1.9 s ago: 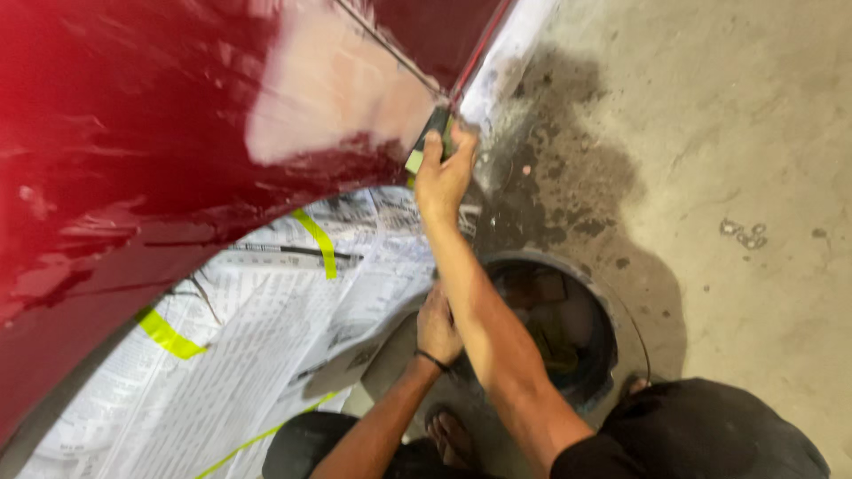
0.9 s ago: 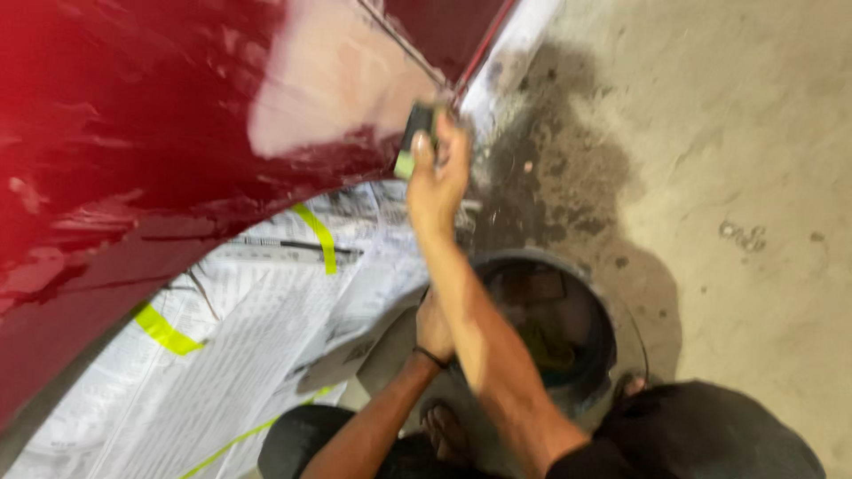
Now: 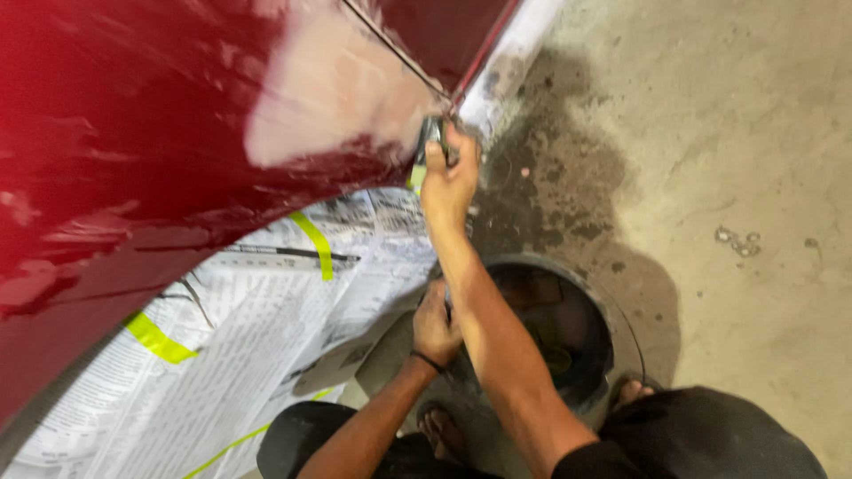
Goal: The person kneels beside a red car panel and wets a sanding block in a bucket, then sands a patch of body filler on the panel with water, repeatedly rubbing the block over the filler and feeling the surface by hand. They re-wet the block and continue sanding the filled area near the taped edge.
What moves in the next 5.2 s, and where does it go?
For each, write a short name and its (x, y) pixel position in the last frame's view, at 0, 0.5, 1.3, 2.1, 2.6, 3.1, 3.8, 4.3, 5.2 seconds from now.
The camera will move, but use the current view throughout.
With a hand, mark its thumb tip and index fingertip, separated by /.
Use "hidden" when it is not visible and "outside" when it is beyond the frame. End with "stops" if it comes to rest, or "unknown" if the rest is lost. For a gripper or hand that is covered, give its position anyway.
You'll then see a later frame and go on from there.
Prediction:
green sanding block wrapped in black sandpaper: (430, 149) (417, 128) (413, 103) (339, 99) (296, 167) (280, 120) (385, 69) (515, 112) (633, 116)
left hand: (466, 312)/(455, 294) (466, 307)/(459, 277) (468, 308)/(459, 283) (470, 302)/(463, 280) (477, 312)/(471, 291) (481, 315)/(474, 293) (470, 311)/(463, 288) (296, 196)/(272, 95) (350, 192)/(384, 117)
right hand: (417, 146)/(433, 132) (415, 111)/(433, 108) (397, 113)/(416, 79) (330, 130)/(335, 96) (289, 180)/(284, 152) (295, 183)/(288, 167) (356, 115)/(387, 81) (521, 119)/(546, 97) (647, 124)/(671, 102)

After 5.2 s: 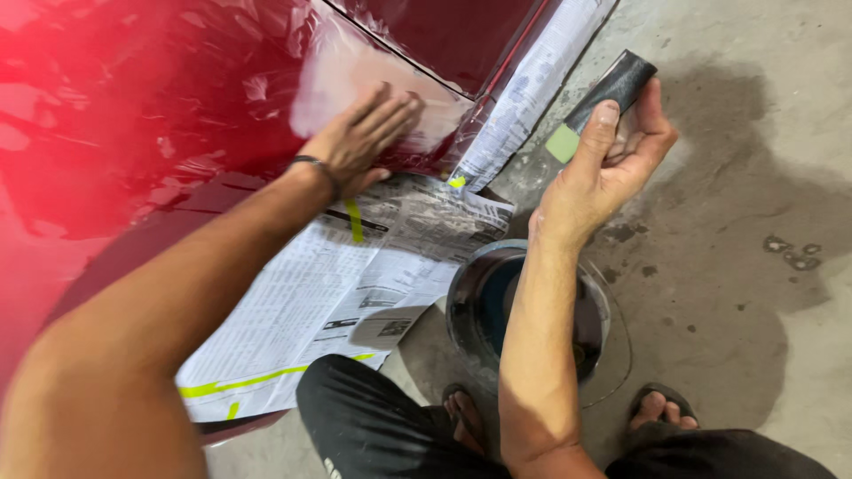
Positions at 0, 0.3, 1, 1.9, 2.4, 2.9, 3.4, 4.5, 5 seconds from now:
green sanding block wrapped in black sandpaper: (602, 105) (614, 93) (484, 132) (399, 139) (400, 116) (398, 131) (402, 123) (390, 153) (373, 61)
left hand: (388, 177)/(417, 116) (292, 192)/(326, 126) (331, 180)/(362, 120) (504, 275)/(488, 241) (512, 287)/(506, 255) (512, 284)/(504, 252) (519, 283)/(502, 240) (517, 281)/(487, 239) (517, 293)/(507, 259)
right hand: (610, 111)/(640, 93) (621, 101)/(657, 79) (482, 129)/(511, 105) (387, 153)/(394, 133) (403, 140)/(391, 131) (394, 139)/(387, 128) (381, 157)/(395, 132) (385, 155)/(393, 129) (363, 107)/(364, 77)

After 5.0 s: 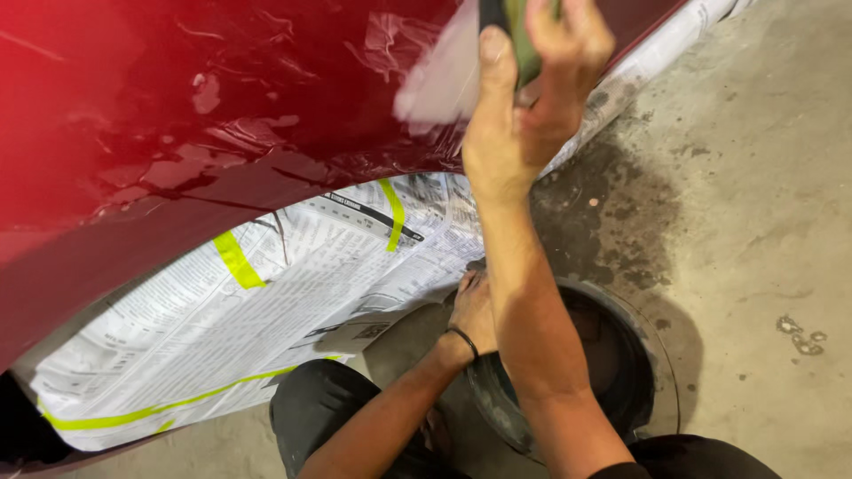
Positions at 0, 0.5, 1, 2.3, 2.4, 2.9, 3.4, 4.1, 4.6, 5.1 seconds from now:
green sanding block wrapped in black sandpaper: (514, 33) (428, 105) (423, 105) (484, 85) (431, 73) (510, 122) (467, 133) (476, 165) (525, 138) (475, 166)
left hand: (521, 319)/(514, 279) (527, 321)/(518, 273) (528, 318)/(515, 266) (509, 311)/(502, 270) (508, 313)/(493, 262) (497, 311)/(487, 265) (488, 301)/(480, 259) (498, 300)/(488, 259) (495, 308)/(486, 277) (502, 299)/(495, 264)
right hand: (466, 89)/(498, 53) (418, 128)/(437, 93) (411, 122)/(414, 104) (467, 107)/(497, 95) (431, 105)/(469, 81) (472, 130)/(501, 122) (491, 119)/(516, 115) (505, 130)/(528, 128) (505, 139)/(526, 139) (497, 139)/(519, 137)

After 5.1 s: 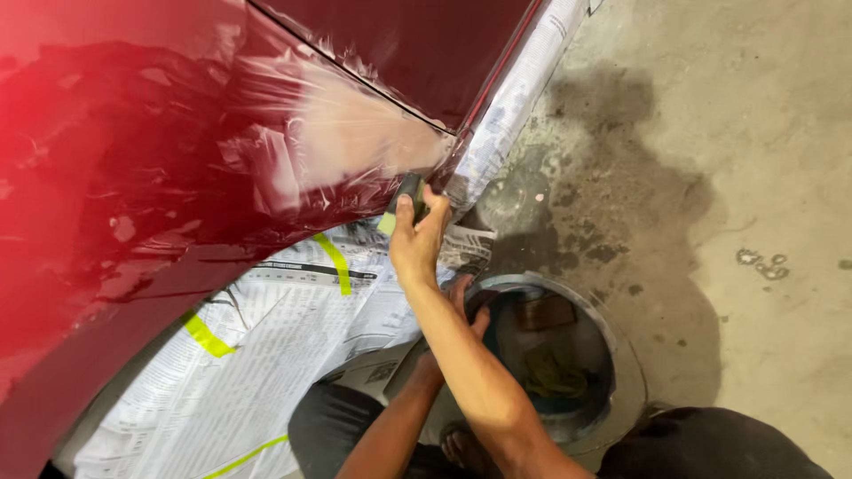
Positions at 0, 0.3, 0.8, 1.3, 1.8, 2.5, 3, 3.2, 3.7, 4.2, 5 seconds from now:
green sanding block wrapped in black sandpaper: (406, 202) (403, 201) (405, 196) (422, 159) (406, 165) (394, 163) (482, 159) (556, 145) (629, 155) (654, 166) hidden
left hand: (488, 309)/(471, 279) (483, 309)/(463, 274) (484, 315)/(462, 276) (489, 312)/(473, 278) (489, 306)/(474, 273) (485, 310)/(461, 269) (407, 283)/(399, 230) (332, 208)/(313, 123) (419, 212)/(444, 152) (420, 234)/(434, 185) (555, 65)/(543, 46)
right hand: (414, 175)/(436, 167) (412, 182)/(435, 179) (414, 177)/(434, 171) (414, 161)/(434, 155) (408, 158)/(428, 153) (398, 158)/(420, 152) (493, 139)/(503, 138) (573, 141)/(575, 138) (655, 159)/(654, 143) (684, 169)/(686, 150) (436, 167)/(455, 154)

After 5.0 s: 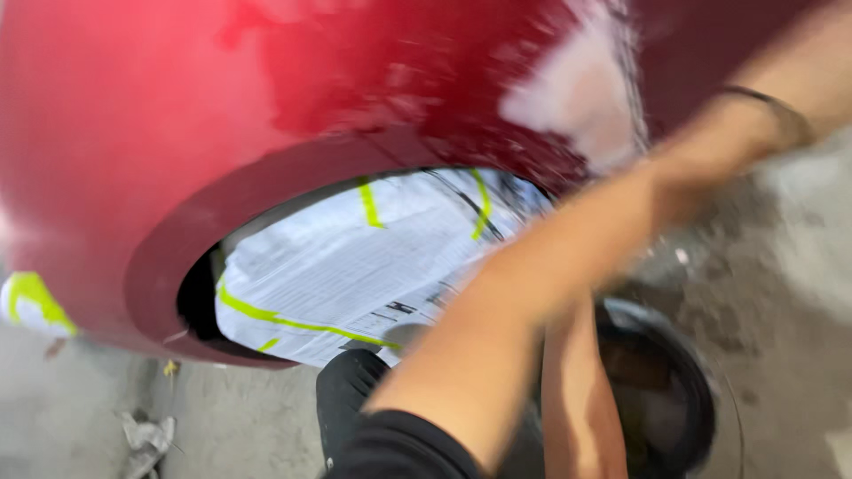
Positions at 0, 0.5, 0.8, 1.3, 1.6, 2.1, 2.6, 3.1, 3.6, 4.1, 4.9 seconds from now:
green sanding block wrapped in black sandpaper: hidden hidden (586, 192) (614, 180) (618, 180) (608, 233) (645, 285) (644, 322) (642, 327) (631, 326) (627, 329)
flat tan sanding block with gray sandpaper: (638, 364) (638, 364) (638, 364) (638, 364) (638, 364) (638, 364) (638, 364) (638, 364) (638, 364) (641, 374) (644, 387)
green rag: (617, 424) (617, 424) (617, 424) (617, 424) (617, 424) (617, 424) (617, 424) (617, 424) (617, 424) (627, 413) (633, 434)
left hand: (807, 119)/(800, 98) (752, 124)/(782, 77) (524, 263)/(531, 249) (537, 349)/(545, 339) (572, 387)/(580, 378) (582, 220)/(616, 205) (653, 267)/(666, 253) (664, 306)/(670, 311) (665, 311)/(663, 314) (655, 312)/(661, 316) (649, 317)/(658, 321)
right hand: (603, 176)/(624, 173) (600, 176)/(622, 170) (606, 175)/(623, 174) (608, 177)/(617, 181) (623, 170)/(624, 176) (604, 230)/(624, 215) (639, 391)/(638, 337) (673, 434)/(677, 410) (631, 399)/(642, 361) (657, 407)/(649, 383) (677, 440)/(666, 403)

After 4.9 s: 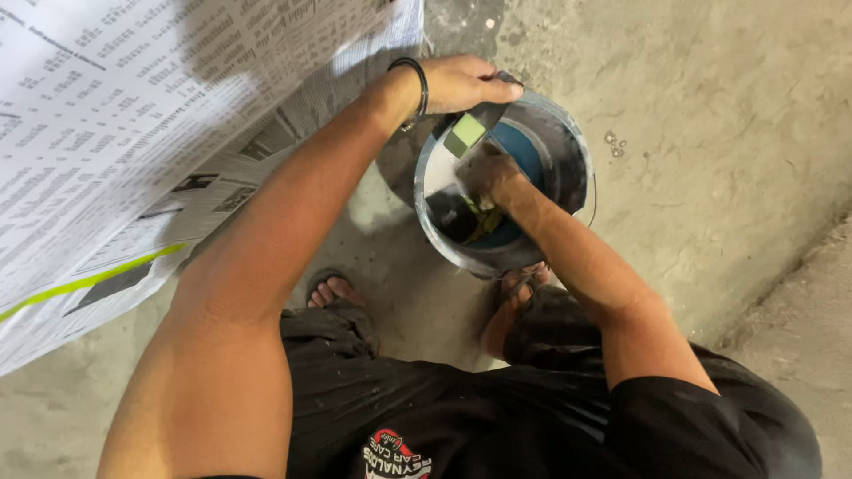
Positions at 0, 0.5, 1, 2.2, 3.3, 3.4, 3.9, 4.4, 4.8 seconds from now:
green sanding block wrapped in black sandpaper: (479, 117) (477, 116) (483, 167) hidden hidden hidden hidden hidden hidden
flat tan sanding block with gray sandpaper: (477, 170) (492, 156) (609, 139) (750, 16) outside outside outside outside outside
left hand: (516, 97)/(496, 100) (518, 93)/(498, 103) (478, 191)/(471, 152) (483, 170)/(462, 165) unknown
right hand: (481, 202)/(463, 177) (501, 183)/(490, 161) (543, 177)/(531, 137) (626, 55)/(621, 11) outside outside outside outside outside

